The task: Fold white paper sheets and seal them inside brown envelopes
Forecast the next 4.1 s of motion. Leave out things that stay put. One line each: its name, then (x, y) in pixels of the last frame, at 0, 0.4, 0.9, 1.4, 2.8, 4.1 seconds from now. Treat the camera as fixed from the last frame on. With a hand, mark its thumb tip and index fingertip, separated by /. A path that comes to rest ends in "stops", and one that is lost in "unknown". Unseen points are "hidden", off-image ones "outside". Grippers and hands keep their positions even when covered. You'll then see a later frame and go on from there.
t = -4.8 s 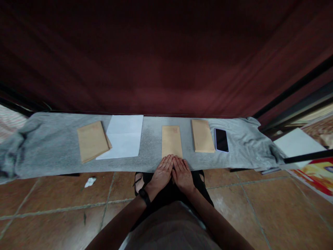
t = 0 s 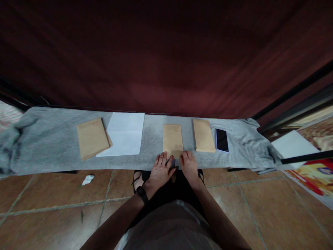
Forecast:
left hand: (173, 169)/(172, 157) (174, 159)/(176, 150) (175, 136)/(177, 129) (177, 137)/(179, 130) (179, 152)/(184, 147) (171, 165)/(177, 159)
right hand: (182, 158)/(181, 155) (175, 167)/(173, 157) (175, 166)/(173, 156) (175, 167)/(173, 156) (177, 166)/(175, 156) (178, 150)/(175, 143)

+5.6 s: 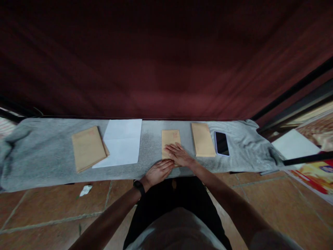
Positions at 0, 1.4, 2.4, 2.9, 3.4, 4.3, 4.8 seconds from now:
brown envelope: (171, 147) (172, 146) (172, 147) (172, 146) (175, 148) (182, 152) (181, 151)
left hand: (170, 171)/(175, 166) (167, 171)/(175, 165) (163, 171)/(167, 165) (166, 161)/(163, 151) (178, 154)/(178, 145) (185, 145)/(186, 139) (187, 151)/(191, 146)
right hand: (169, 155)/(164, 150) (178, 165)/(177, 164) (179, 172)/(177, 163) (176, 169)/(175, 164) unknown

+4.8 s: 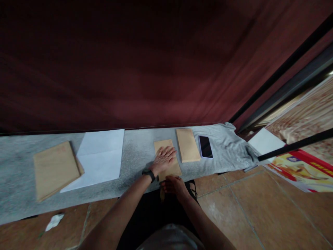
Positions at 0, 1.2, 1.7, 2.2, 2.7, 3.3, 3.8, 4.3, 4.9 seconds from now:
brown envelope: (167, 160) (167, 158) (166, 158) (168, 154) (187, 144) stops
left hand: (173, 159)/(176, 153) (163, 182)/(171, 175) (158, 183)/(168, 176) (154, 178)/(160, 167) (154, 178)/(160, 171) (153, 179)/(159, 171) (153, 179)/(159, 171) (119, 177)/(109, 172) (109, 178)/(108, 180)
right hand: (167, 177)/(165, 180) (175, 174)/(172, 179) (170, 173)/(170, 176) (174, 171)/(176, 176) (193, 158)/(194, 163) (194, 156)/(192, 160) (195, 157)/(192, 162) (190, 162)/(188, 164) (190, 163)/(188, 165)

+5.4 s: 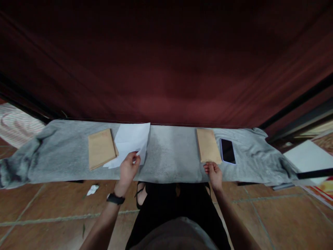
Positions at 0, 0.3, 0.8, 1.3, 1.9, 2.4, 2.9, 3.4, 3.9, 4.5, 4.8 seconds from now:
white paper sheet: (131, 143) (157, 148) (172, 150) stops
left hand: (139, 157)/(140, 157) (173, 164)/(176, 159) (186, 174)/(189, 172) (165, 159)/(161, 150) (165, 157)/(162, 149) (165, 157)/(161, 150) (168, 154)/(168, 147) (169, 153)/(172, 146) (161, 147)/(161, 141) stops
right hand: (209, 163)/(206, 165) (207, 163)/(204, 165) (189, 161)/(189, 161) (190, 162)/(189, 158) (191, 161)/(191, 156) (191, 161)/(190, 156) (193, 160)/(191, 155) (190, 156)/(189, 153) (191, 149)/(191, 146) (178, 149)/(178, 142) (173, 152)/(173, 145)

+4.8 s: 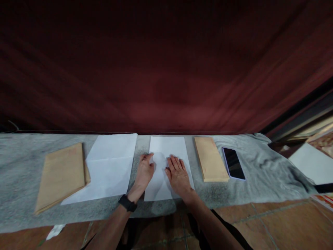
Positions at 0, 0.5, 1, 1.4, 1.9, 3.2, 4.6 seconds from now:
left hand: (150, 164)/(153, 154) (173, 177)/(169, 163) (163, 177)/(155, 163) (166, 184)/(167, 169) (162, 162)/(160, 152) (164, 148)/(164, 141) (164, 173)/(164, 160)
right hand: (167, 171)/(167, 160) (169, 178)/(166, 164) (180, 174)/(186, 162) (171, 187)/(171, 172) (178, 163)/(181, 154) (167, 146)/(167, 140) (166, 177)/(169, 162)

